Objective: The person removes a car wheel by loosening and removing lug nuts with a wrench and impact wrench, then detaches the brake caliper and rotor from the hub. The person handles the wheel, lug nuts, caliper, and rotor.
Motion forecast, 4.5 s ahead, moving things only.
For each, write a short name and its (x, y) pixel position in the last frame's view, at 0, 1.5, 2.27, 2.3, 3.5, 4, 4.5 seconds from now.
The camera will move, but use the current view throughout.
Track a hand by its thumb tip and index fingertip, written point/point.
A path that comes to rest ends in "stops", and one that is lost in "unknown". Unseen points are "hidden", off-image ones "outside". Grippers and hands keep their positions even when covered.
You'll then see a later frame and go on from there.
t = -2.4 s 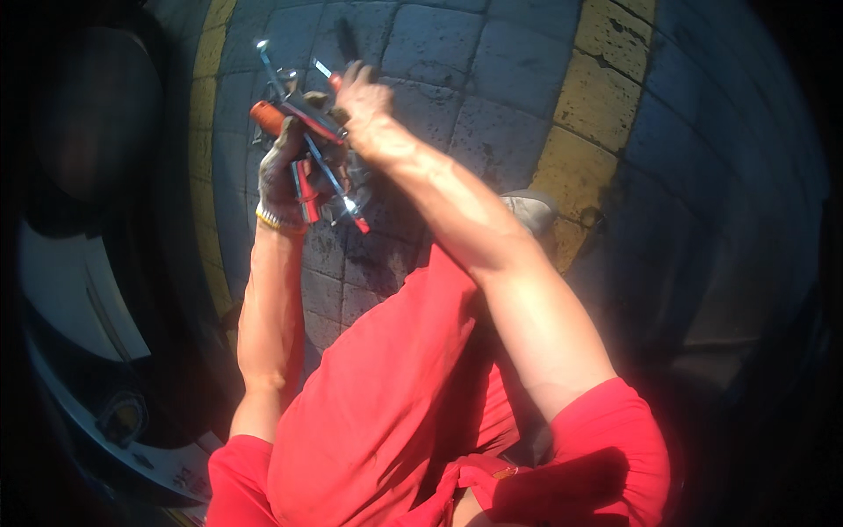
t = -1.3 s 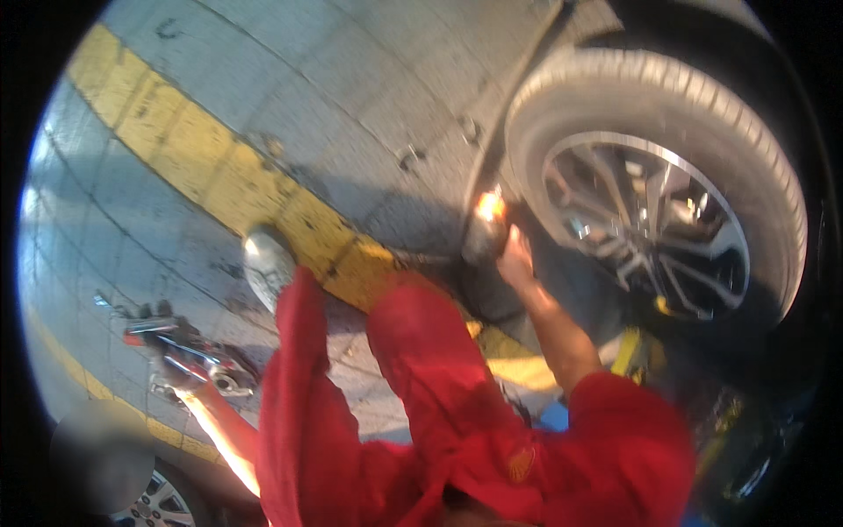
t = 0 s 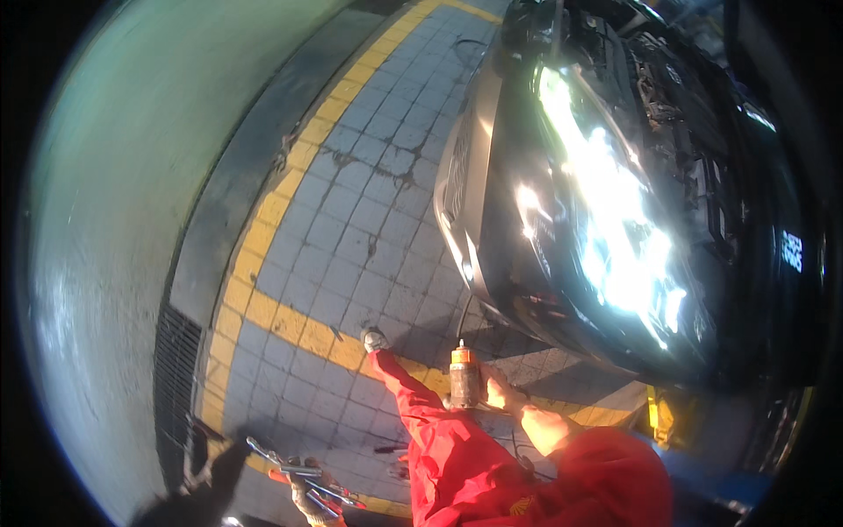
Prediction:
bunch of wrenches and hand tools with an orange handle: (300, 482) outside outside outside (658, 34) (677, 63) (660, 84)
orange pneumatic impact wrench: (464, 377) (405, 129) (461, 49) (465, 48) (571, 30) (601, 45) (609, 61)
left hand: (286, 474)/(291, 456) outside outside outside (665, 33)/(663, 36) (679, 60)/(675, 63) (659, 77)/(659, 80)
right hand: (471, 385)/(472, 365) (395, 125)/(414, 132) (458, 36)/(468, 46) (461, 35)/(471, 45) (577, 33)/(575, 40) (599, 46)/(592, 50) (601, 59)/(596, 60)

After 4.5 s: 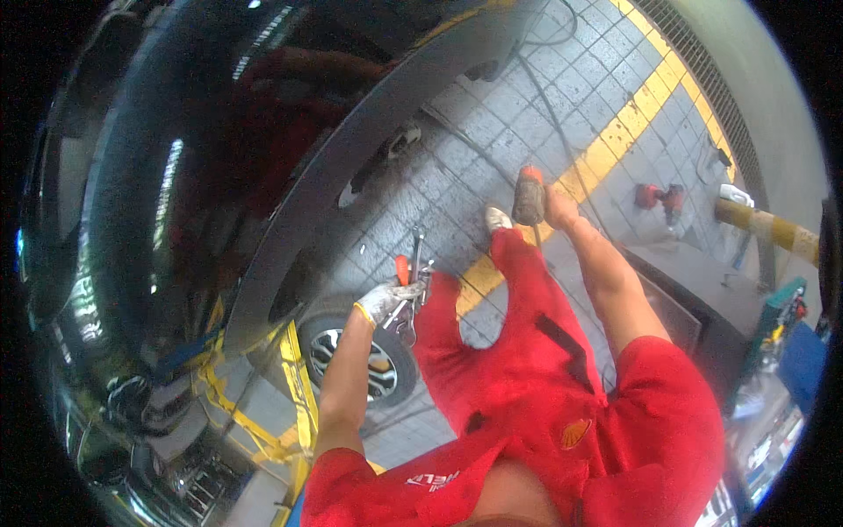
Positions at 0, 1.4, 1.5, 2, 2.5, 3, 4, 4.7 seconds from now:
bunch of wrenches and hand tools with an orange handle: (410, 283) (421, 188) (421, 193) (421, 194) (415, 196) stops
orange pneumatic impact wrench: (529, 198) (509, 132) stops
left hand: (421, 288)/(421, 291) (421, 195)/(413, 188) (420, 198)/(413, 188) (417, 206)/(407, 188) (402, 212)/(389, 193) (408, 220)/(403, 203) (264, 131)/(247, 130) (267, 131)/(255, 126)
right hand: (546, 203)/(547, 191) (390, 80)/(386, 70) (379, 90)/(375, 77) (372, 101)/(362, 93) (350, 107)/(338, 97) (356, 107)/(344, 101) (365, 93)/(370, 82) (377, 85)/(383, 76)

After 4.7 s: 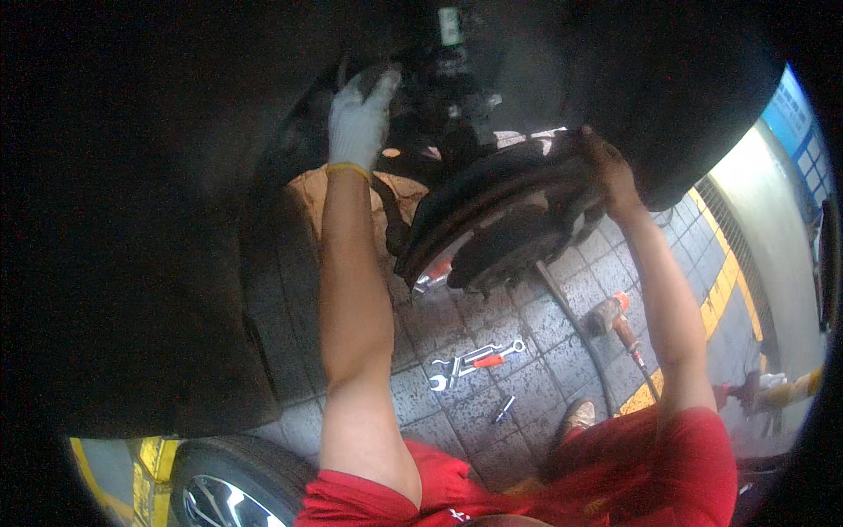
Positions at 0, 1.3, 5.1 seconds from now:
left hand: (391, 76)/(365, 76) (399, 69)/(376, 62) (419, 178)/(405, 161)
right hand: (586, 129)/(575, 139) (613, 136)/(603, 128) (636, 206)/(615, 196)

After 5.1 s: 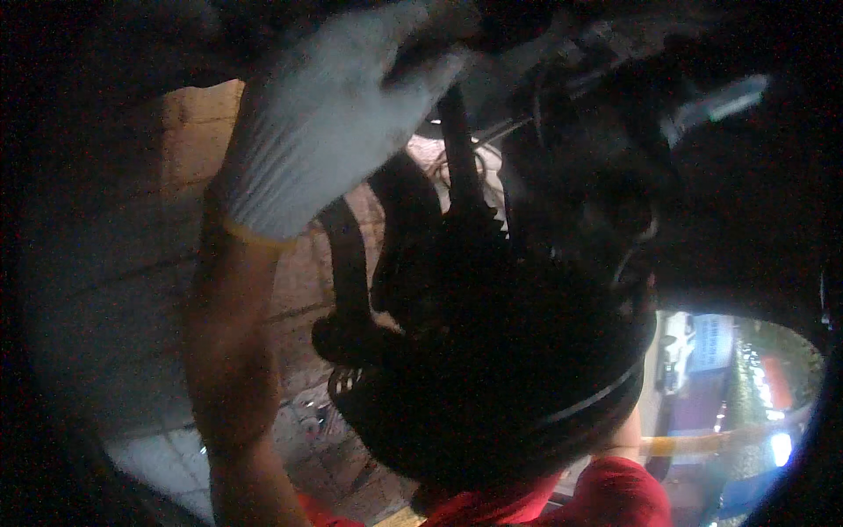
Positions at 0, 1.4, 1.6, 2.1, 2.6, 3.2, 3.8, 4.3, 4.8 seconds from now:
left hand: (506, 91)/(468, 37) (561, 107)/(464, 7) (587, 116)/(488, 19) (496, 70)/(461, 14) (451, 62)/(443, 7) (541, 73)/outside (522, 44)/outside (471, 69)/(451, 5) (520, 51)/(481, 22)
right hand: (647, 277)/(625, 252) (622, 271)/(631, 244) (621, 273)/(632, 246) (637, 262)/(624, 239) (635, 256)/(621, 234) (646, 264)/(625, 247) (627, 268)/(622, 240) (636, 253)/(621, 229) (624, 253)/(629, 228)

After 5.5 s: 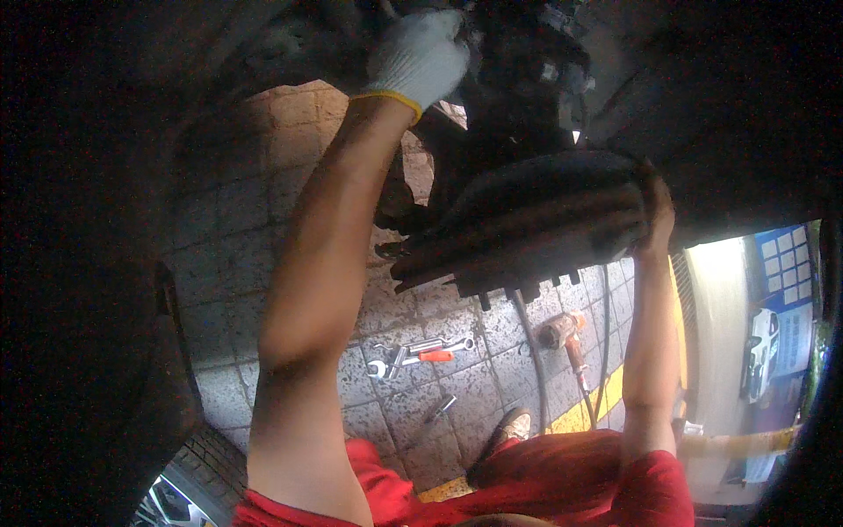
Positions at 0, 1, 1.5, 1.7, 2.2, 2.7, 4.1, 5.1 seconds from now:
left hand: (458, 42)/(451, 17) (281, 239)/(268, 221) (318, 348)/(302, 333) (309, 213)/(284, 195) (428, 21)/(392, 1) (462, 22)/outside (449, 34)/(432, 9) (456, 27)/(426, 15)

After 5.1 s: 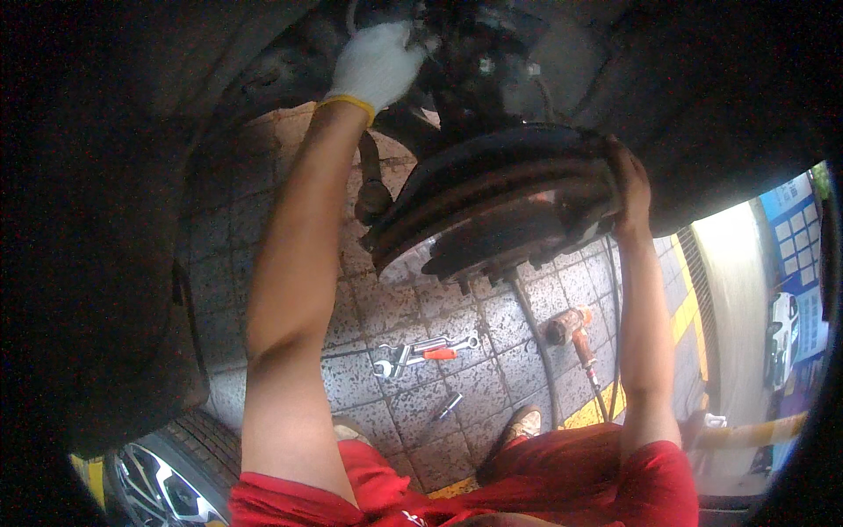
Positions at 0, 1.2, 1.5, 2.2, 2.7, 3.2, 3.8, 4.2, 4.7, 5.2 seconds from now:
right hand: (617, 142)/(599, 139) (614, 144)/(599, 139) (613, 143)/(594, 140) (631, 140)/(612, 127) (625, 136)/(602, 120) (627, 141)/(611, 124) (609, 142)/(598, 127) stops

